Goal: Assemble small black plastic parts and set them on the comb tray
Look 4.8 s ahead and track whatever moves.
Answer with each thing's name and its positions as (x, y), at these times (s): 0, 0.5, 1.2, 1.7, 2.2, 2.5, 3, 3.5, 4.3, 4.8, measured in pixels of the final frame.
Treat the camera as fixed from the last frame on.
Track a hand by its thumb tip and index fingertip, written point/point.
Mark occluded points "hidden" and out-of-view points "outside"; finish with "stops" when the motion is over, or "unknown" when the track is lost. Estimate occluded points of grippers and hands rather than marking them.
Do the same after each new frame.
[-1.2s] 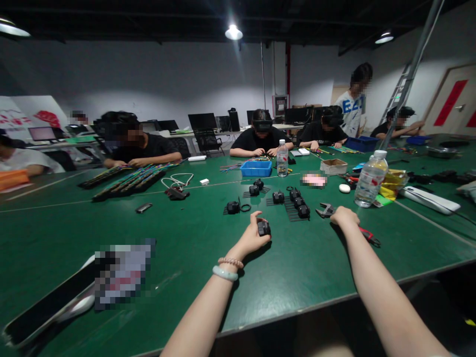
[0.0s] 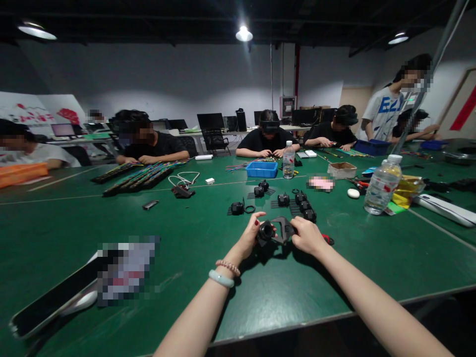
red-handled adjustable wrench: (301, 234) (298, 236) (292, 238) (292, 238) (292, 238) (291, 238) (290, 239) (289, 239) (334, 216) (354, 229)
black plastic connector with pins: (266, 231) (266, 234) (264, 236) (264, 235) (264, 236) (264, 236) (262, 235) (262, 235) (267, 232) (274, 240)
left hand: (259, 220)/(266, 215) (256, 218)/(268, 214) (253, 215)/(267, 215) (256, 216)/(266, 213) (254, 217)/(264, 211) (253, 218)/(262, 212) (251, 218)/(259, 213) (250, 220)/(259, 213) (272, 234)/(266, 215) (282, 244)/(273, 220)
right hand: (297, 233)/(292, 232) (296, 236)/(290, 235) (280, 256)/(278, 217) (279, 256)/(278, 217) (279, 257)/(278, 218) (278, 257)/(278, 218) (276, 257)/(278, 218) (275, 258)/(278, 218) (310, 209)/(326, 189) (328, 214)/(342, 214)

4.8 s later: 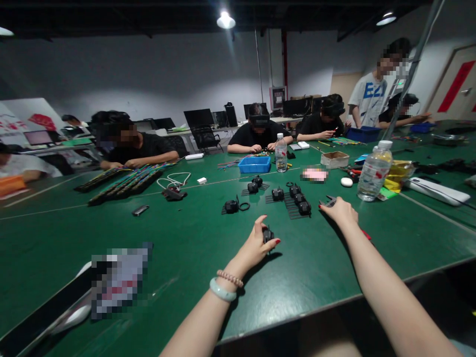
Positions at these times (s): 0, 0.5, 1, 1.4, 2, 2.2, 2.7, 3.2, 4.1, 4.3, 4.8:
left hand: (277, 240)/(266, 217) (263, 236)/(260, 216) (268, 244)/(262, 217) stops
right hand: (322, 206)/(336, 204) (315, 201)/(317, 198) (276, 242)/(270, 233) stops

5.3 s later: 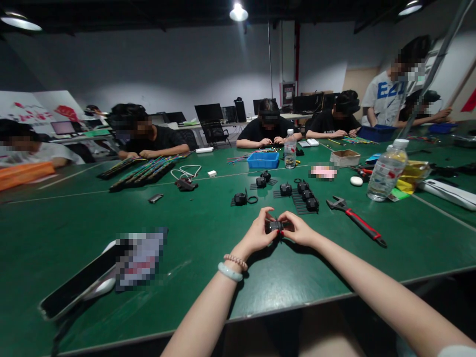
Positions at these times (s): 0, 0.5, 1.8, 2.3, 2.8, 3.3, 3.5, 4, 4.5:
black plastic connector with pins: (274, 226) (272, 228) (284, 212) (286, 210) (290, 202) (289, 199) stops
left hand: (277, 232)/(275, 210) (276, 232)/(271, 204) (268, 220)/(262, 203) (260, 215)/(254, 202) (255, 214)/(249, 205) (255, 214)/(249, 205) (254, 213)/(249, 205) (250, 211)/(245, 204) (233, 204)/(223, 198)
right hand: (282, 233)/(279, 224) (280, 239)/(273, 226) (290, 217)/(284, 202) (268, 237)/(273, 221) (278, 222)/(280, 212) (277, 217)/(280, 209) (277, 216)/(280, 208) (276, 216)/(279, 207) (266, 217)/(266, 207)

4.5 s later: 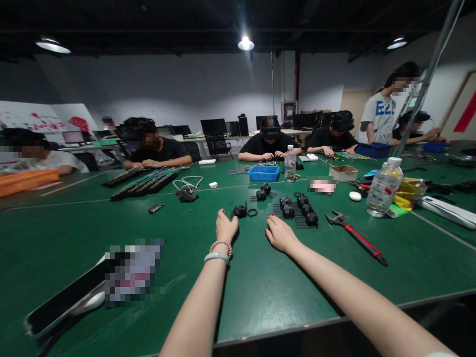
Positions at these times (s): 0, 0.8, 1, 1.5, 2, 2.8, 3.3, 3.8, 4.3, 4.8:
black plastic connector with pins: (239, 211) (241, 209) (242, 210) (247, 217) (256, 235) (262, 245) (263, 242) (262, 241) (263, 240) (265, 237)
black plastic ring nut: (252, 212) (251, 212) (251, 212) (257, 218) (265, 238) (274, 245) (276, 242) stops
left hand: (235, 217)/(225, 210) (238, 198)/(237, 197) (238, 198)/(239, 198) (243, 206)/(243, 203) (250, 225)/(251, 218) (261, 257)/(263, 226) (262, 254)/(264, 224) (263, 251)/(261, 223) (265, 251)/(259, 223) (267, 249)/(260, 223)
right hand: (267, 230)/(267, 220) (246, 223)/(252, 212) (246, 222)/(252, 213) (252, 228)/(254, 221) (267, 247)/(263, 246) (278, 256)/(270, 244) (277, 253)/(273, 238) (275, 246)/(273, 236) (277, 250)/(273, 236) (277, 250)/(273, 236)

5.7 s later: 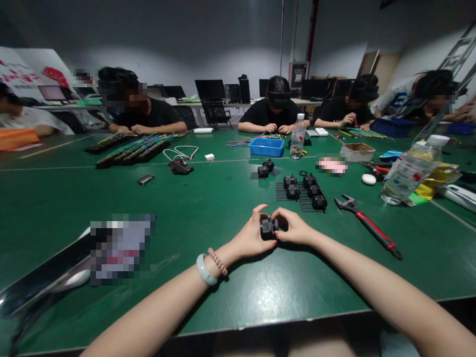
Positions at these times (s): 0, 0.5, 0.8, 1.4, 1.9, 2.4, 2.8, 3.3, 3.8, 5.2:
right hand: (277, 234)/(273, 223) (276, 237)/(273, 222) (275, 238)/(272, 222) (274, 239)/(272, 224) (274, 240)/(271, 222) (274, 238)/(275, 222) (274, 236)/(274, 222) (274, 234)/(274, 222) (273, 232)/(272, 221) (281, 210)/(276, 216)

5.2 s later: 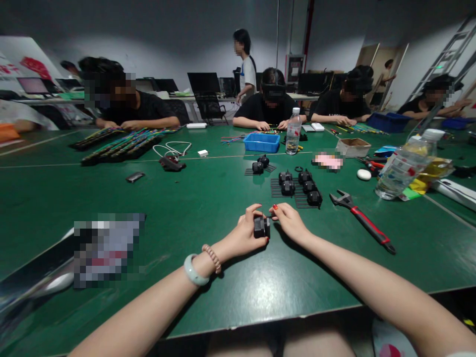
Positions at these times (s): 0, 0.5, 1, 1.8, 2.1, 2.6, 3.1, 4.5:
right hand: (274, 208)/(270, 214) (279, 217)/(271, 223) (278, 220)/(269, 224) (276, 217)/(266, 218) stops

